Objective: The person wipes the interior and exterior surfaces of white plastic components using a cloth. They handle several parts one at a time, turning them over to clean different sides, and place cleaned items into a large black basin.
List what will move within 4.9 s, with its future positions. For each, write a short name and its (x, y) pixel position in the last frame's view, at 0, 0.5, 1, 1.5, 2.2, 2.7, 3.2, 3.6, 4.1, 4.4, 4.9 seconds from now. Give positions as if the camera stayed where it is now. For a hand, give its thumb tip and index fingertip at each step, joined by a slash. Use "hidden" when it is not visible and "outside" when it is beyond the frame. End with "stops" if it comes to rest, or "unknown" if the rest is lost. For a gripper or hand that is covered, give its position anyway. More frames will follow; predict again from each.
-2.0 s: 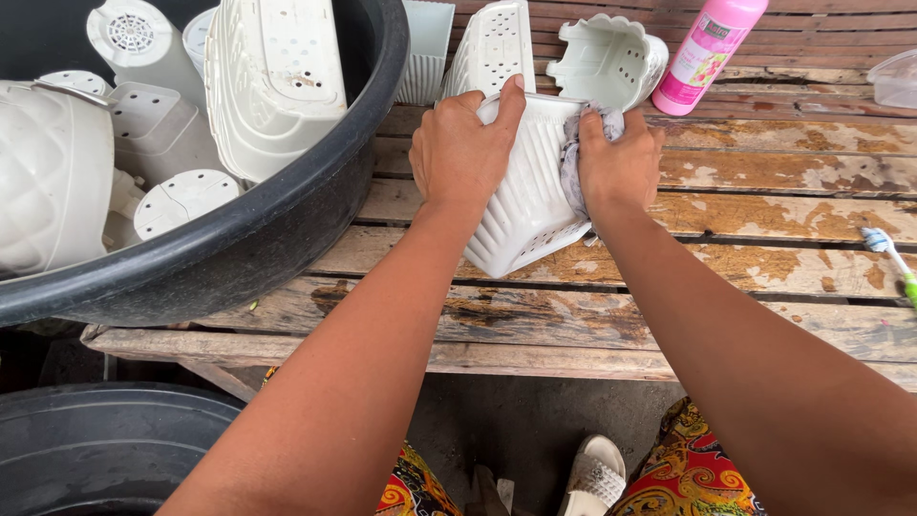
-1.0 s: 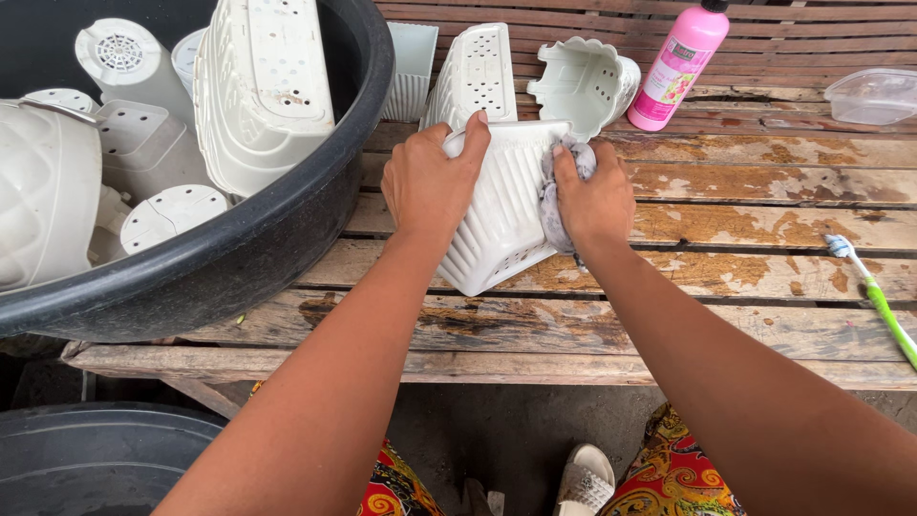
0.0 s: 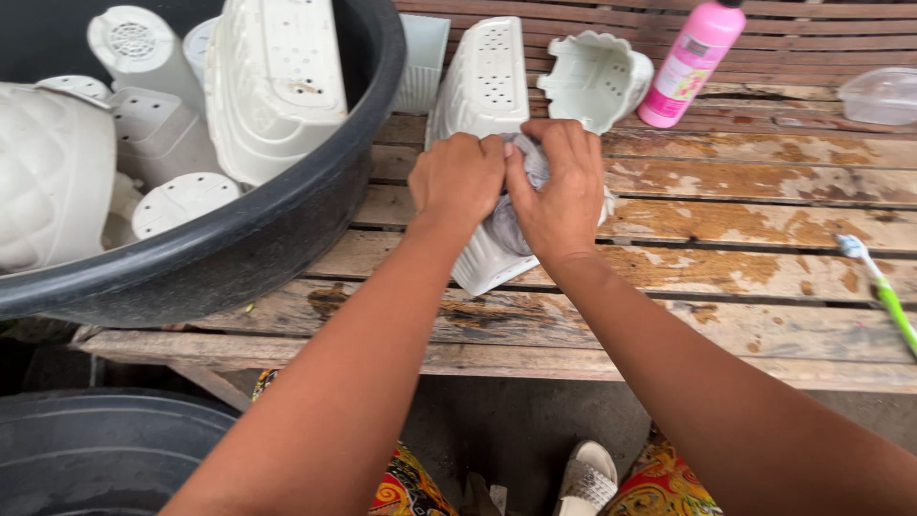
white ribbed rectangular planter: (499, 222) (499, 224) (507, 217) (505, 218) (492, 223) (499, 219) (498, 216) (493, 217) (477, 227) (486, 221) (507, 217)
grey cloth: (519, 193) (527, 185) (544, 178) (566, 174) (524, 178) (555, 171) (559, 185) (542, 185) (501, 190) (536, 185) (586, 211)
left hand: (492, 134)/(477, 166) (491, 133)/(478, 170) (489, 135)/(478, 171) (464, 135)/(454, 173) (461, 140)/(455, 176) (462, 139)/(454, 175) (463, 139)/(457, 179) (460, 139)/(455, 177) stops
right hand: (514, 148)/(531, 130) (518, 158)/(542, 120) (544, 149)/(570, 119) (581, 133)/(599, 121) (520, 142)/(536, 131) (558, 135)/(579, 123) (563, 149)/(586, 132) (540, 156)/(555, 133) (483, 191)/(494, 149) (520, 169)/(550, 129) (584, 161)/(581, 171)

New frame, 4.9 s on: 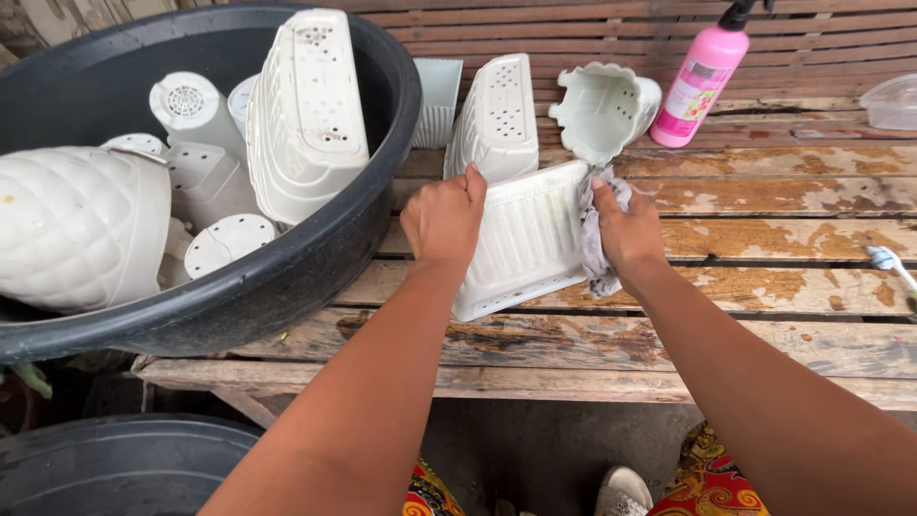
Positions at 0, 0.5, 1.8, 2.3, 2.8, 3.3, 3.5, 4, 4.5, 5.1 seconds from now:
white ribbed rectangular planter: (521, 238) (528, 243) (564, 206) (570, 201) (560, 213) (574, 198) (573, 197) (551, 216) (549, 195) (510, 227)
grey cloth: (599, 229) (598, 236) (610, 155) (633, 152) (598, 162) (628, 152) (626, 151) (591, 162) (625, 171) (568, 181)
left hand: (472, 168)/(466, 200) (563, 177)/(545, 172) (572, 70)/(551, 112) (577, 77)/(549, 122) (581, 76)/(553, 120) (583, 74)/(556, 105) (581, 76)/(550, 99) (571, 77)/(547, 133) (543, 91)/(524, 144) (521, 93)/(509, 129)
right hand: (593, 182)/(592, 191) (603, 186)/(604, 196) (599, 88)/(628, 99) (613, 89)/(645, 107) (587, 105)/(611, 100) (625, 91)/(655, 100) (618, 91)/(651, 93) (583, 108)/(608, 100) (609, 112)/(621, 115) (562, 114)/(557, 120)

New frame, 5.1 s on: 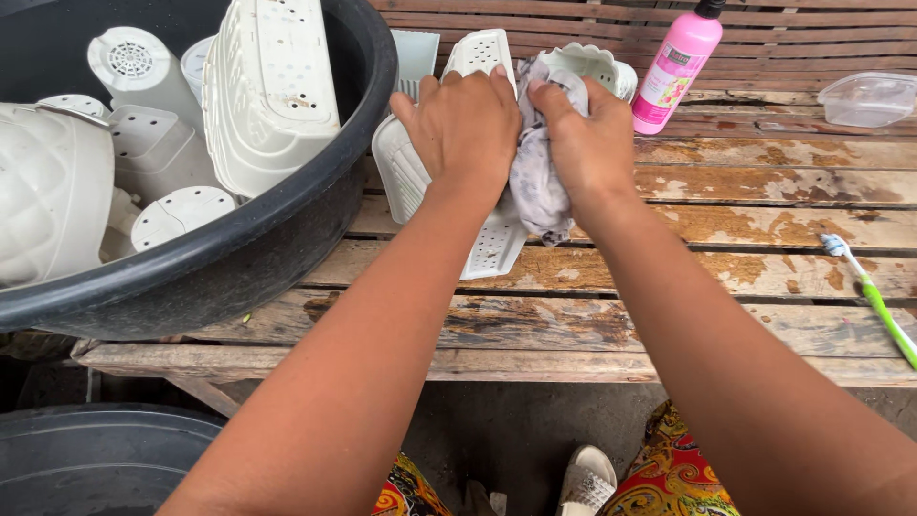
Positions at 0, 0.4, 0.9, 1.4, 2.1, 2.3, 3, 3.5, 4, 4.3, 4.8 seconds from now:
white ribbed rectangular planter: (480, 208) (493, 200) (497, 194) (481, 183) (526, 196) (529, 193) (544, 189) (546, 188) (545, 189) (538, 192) (534, 179)
grey cloth: (540, 161) (546, 160) (552, 163) (572, 160) (560, 140) (568, 131) (578, 118) (585, 129) (586, 133) (582, 142) (604, 150)
left hand: (494, 66)/(481, 105) (480, 46)/(482, 96) (478, 51)/(477, 83) (473, 100)/(469, 93) (531, 95)/(516, 84) (543, 89)/(524, 107) (553, 73)/(535, 92) (560, 59)/(539, 89) (552, 66)/(536, 94) (550, 68)/(534, 99) (538, 81)/(521, 127)
right hand: (536, 90)/(531, 97) (535, 88)/(515, 99) (552, 98)/(529, 104) (568, 83)/(560, 98) (540, 60)/(566, 76) (556, 48)/(577, 66) (570, 59)/(599, 70) (579, 69)/(613, 68) (579, 77)/(613, 74) (571, 83)/(605, 80) (585, 83)/(618, 108)

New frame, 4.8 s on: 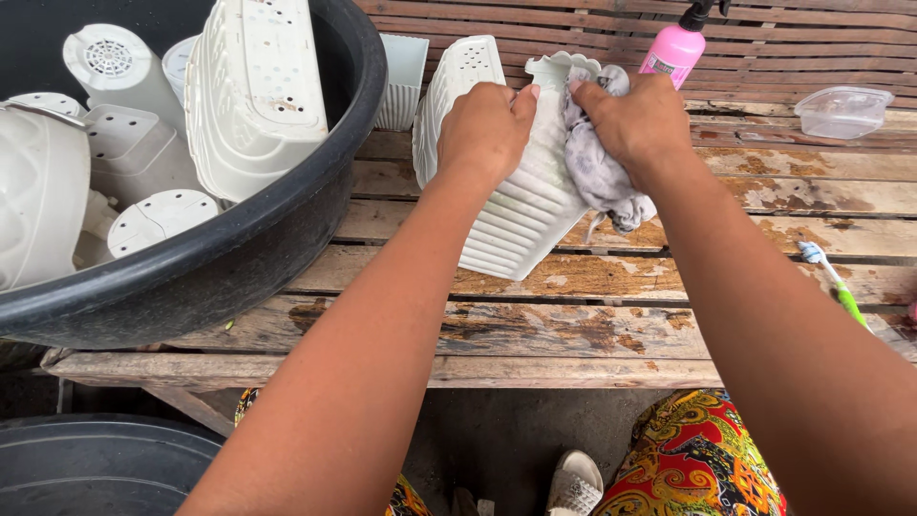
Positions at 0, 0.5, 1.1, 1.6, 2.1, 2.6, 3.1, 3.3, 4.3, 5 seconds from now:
white ribbed rectangular planter: (530, 186) (518, 191) (508, 197) (501, 194) (500, 192) (503, 175) (490, 207) (490, 200) (469, 207) (464, 209)
grey cloth: (599, 158) (582, 170) (564, 161) (566, 176) (566, 175) (576, 171) (545, 212) (555, 197) (520, 199) (513, 219)
left hand: (534, 89)/(517, 134) (511, 101)/(500, 111) (517, 71)/(482, 96) (515, 65)/(481, 87) (518, 72)/(482, 96) (493, 72)/(474, 107) (528, 98)/(499, 134) (525, 98)/(508, 125) (482, 104)/(476, 107) (489, 105)/(469, 131)
right hand: (580, 90)/(613, 115) (566, 101)/(587, 118) (530, 103)/(541, 95) (540, 110)/(550, 117) (541, 113)/(541, 122) (562, 109)/(560, 121) (537, 146)/(540, 153) (567, 133)/(566, 139) (525, 157)/(539, 148) (503, 165)/(521, 177)

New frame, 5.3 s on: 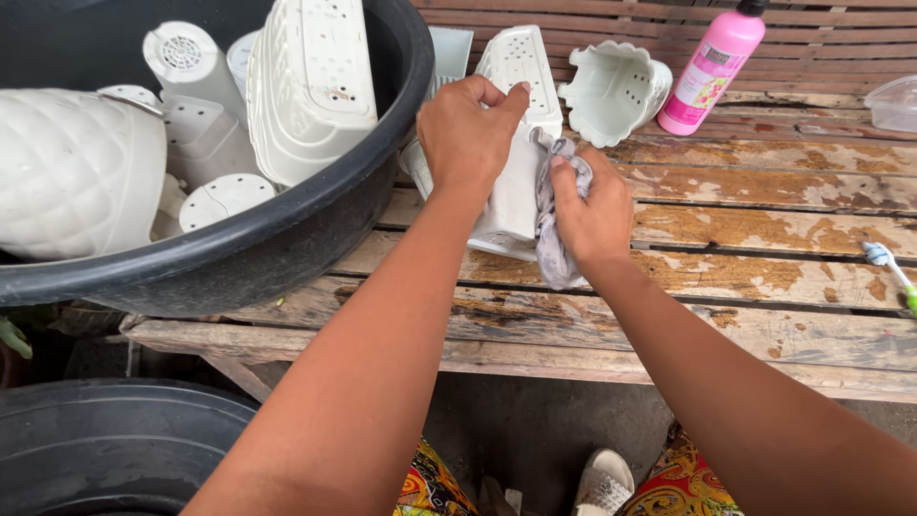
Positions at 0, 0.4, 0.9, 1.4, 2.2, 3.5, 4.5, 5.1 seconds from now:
white ribbed rectangular planter: (504, 186) (504, 183) (503, 189) (498, 193) (500, 194) (523, 218) (537, 213) (547, 200)
grey cloth: (559, 212) (559, 212) (560, 229) (537, 221) (556, 191) (565, 205) (589, 202) (613, 165)
left hand: (527, 90)/(506, 118) (522, 95)/(504, 123) (517, 101)/(502, 123) (517, 97)/(499, 123) (521, 106)/(502, 128) (493, 140)/(484, 163) (578, 145)/(553, 167) (570, 133)/(549, 153)
right hand: (560, 163)/(570, 172) (573, 152)/(584, 156) (553, 183)/(566, 180) (531, 178)/(545, 174) (568, 138)/(570, 133) (562, 148)/(575, 140) (594, 132)/(608, 131) (662, 77)/(646, 114)

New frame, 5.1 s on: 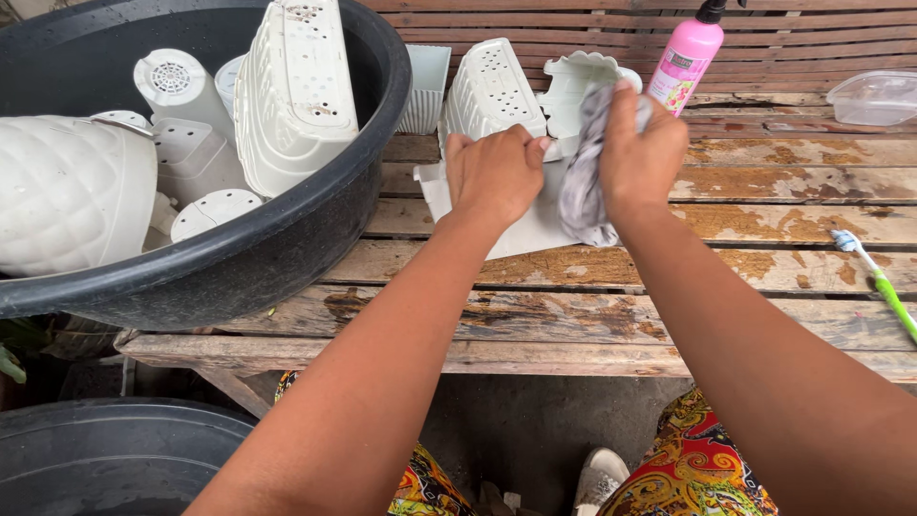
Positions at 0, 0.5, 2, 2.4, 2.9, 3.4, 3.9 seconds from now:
white ribbed rectangular planter: (527, 205) (517, 206) (513, 191) (509, 207) (526, 187) (523, 180) (524, 176)
grey cloth: (587, 169) (604, 187) (599, 214) (548, 199) (624, 192) (605, 169) (599, 166)
left hand: (544, 140)/(527, 160) (511, 136)/(499, 169) (492, 127)/(477, 161) (483, 130)/(473, 167) (492, 126)/(487, 167) (482, 102)/(490, 127) (515, 71)/(508, 122)
right hand: (626, 85)/(615, 120) (605, 109)/(601, 132) (496, 207)/(503, 185) (531, 157)/(536, 141) (608, 120)/(605, 133) (583, 96)/(594, 111) (584, 90)/(587, 96)

